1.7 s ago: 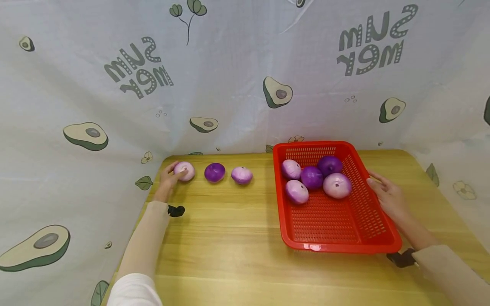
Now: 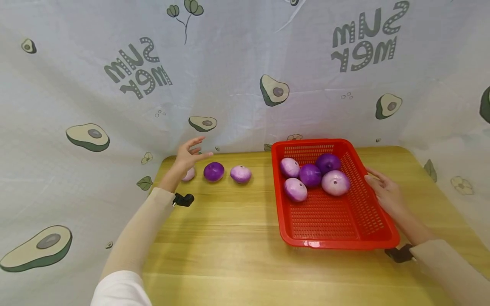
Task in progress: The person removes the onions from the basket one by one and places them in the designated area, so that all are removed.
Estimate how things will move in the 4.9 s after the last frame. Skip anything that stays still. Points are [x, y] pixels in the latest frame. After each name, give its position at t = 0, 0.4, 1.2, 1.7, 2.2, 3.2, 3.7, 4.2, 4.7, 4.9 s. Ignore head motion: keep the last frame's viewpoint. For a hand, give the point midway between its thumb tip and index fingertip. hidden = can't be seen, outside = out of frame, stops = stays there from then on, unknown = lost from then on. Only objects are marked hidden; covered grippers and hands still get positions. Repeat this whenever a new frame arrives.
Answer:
light purple onion: [296, 190] [296, 190] [296, 190] [296, 190] [296, 190] [296, 189] [298, 193] [304, 191] [309, 186] [307, 185]
left hand: [216, 145] [247, 149] [290, 163] [307, 179] [312, 187] [308, 195] [313, 196] [320, 191] [321, 182] [319, 181]

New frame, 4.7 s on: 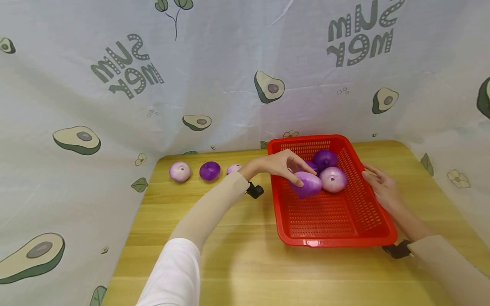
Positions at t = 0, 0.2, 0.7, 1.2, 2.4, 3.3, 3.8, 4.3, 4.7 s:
light purple onion: [306, 184] [305, 184] [283, 178] [252, 172] [189, 186] [168, 191] stops
left hand: [318, 181] [317, 179] [294, 172] [262, 167] [197, 182] [175, 187] [175, 190] stops

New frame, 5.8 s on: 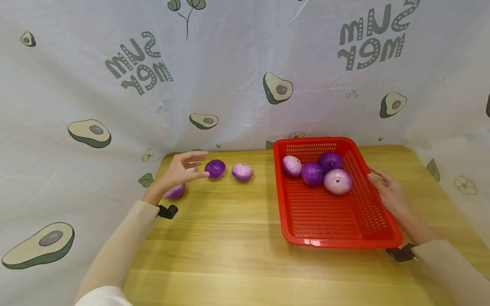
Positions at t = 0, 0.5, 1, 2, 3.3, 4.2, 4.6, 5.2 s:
left hand: [216, 164] [245, 153] [277, 147] [320, 146] [335, 166] [332, 176] [333, 179] [333, 181]

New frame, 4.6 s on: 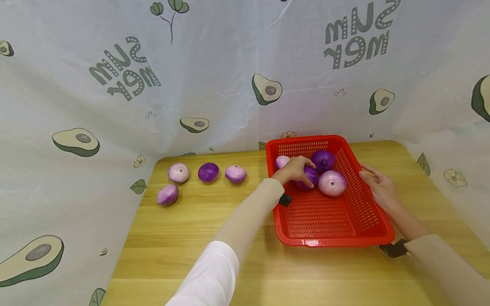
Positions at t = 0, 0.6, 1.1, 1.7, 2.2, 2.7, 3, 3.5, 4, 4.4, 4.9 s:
dark purple onion: [308, 177] [307, 178] [310, 174] [308, 169] [291, 166] [265, 168] [252, 171] [229, 179] [214, 185] [207, 192] [203, 195]
left hand: [325, 177] [325, 179] [329, 176] [325, 168] [308, 162] [281, 163] [267, 166] [243, 175] [226, 182] [219, 187] [214, 190]

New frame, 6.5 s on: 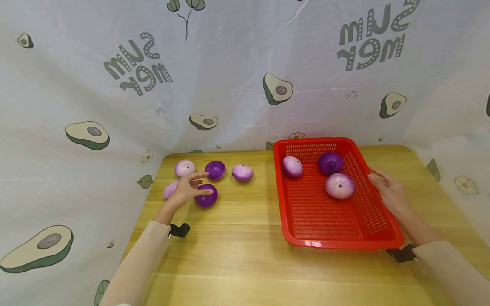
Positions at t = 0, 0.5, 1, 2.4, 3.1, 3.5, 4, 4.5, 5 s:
left hand: [217, 183] [233, 167] [263, 152] [352, 166] [355, 177] [356, 182] [357, 183] [359, 184] [356, 180]

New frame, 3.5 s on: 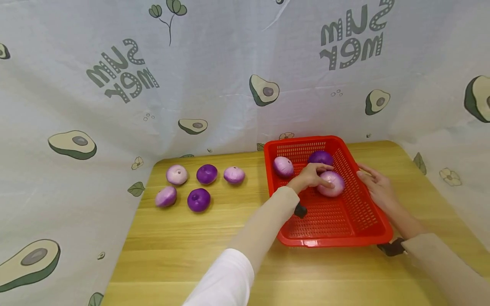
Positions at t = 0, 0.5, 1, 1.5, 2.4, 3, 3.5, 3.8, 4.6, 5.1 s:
large pale purple onion: [331, 184] [331, 184] [331, 185] [328, 180] [314, 165] [291, 163] [268, 168] [256, 172] [237, 187] [233, 196]
left hand: [345, 178] [346, 180] [348, 181] [345, 176] [328, 160] [304, 156] [279, 161] [267, 166] [247, 181] [243, 190]

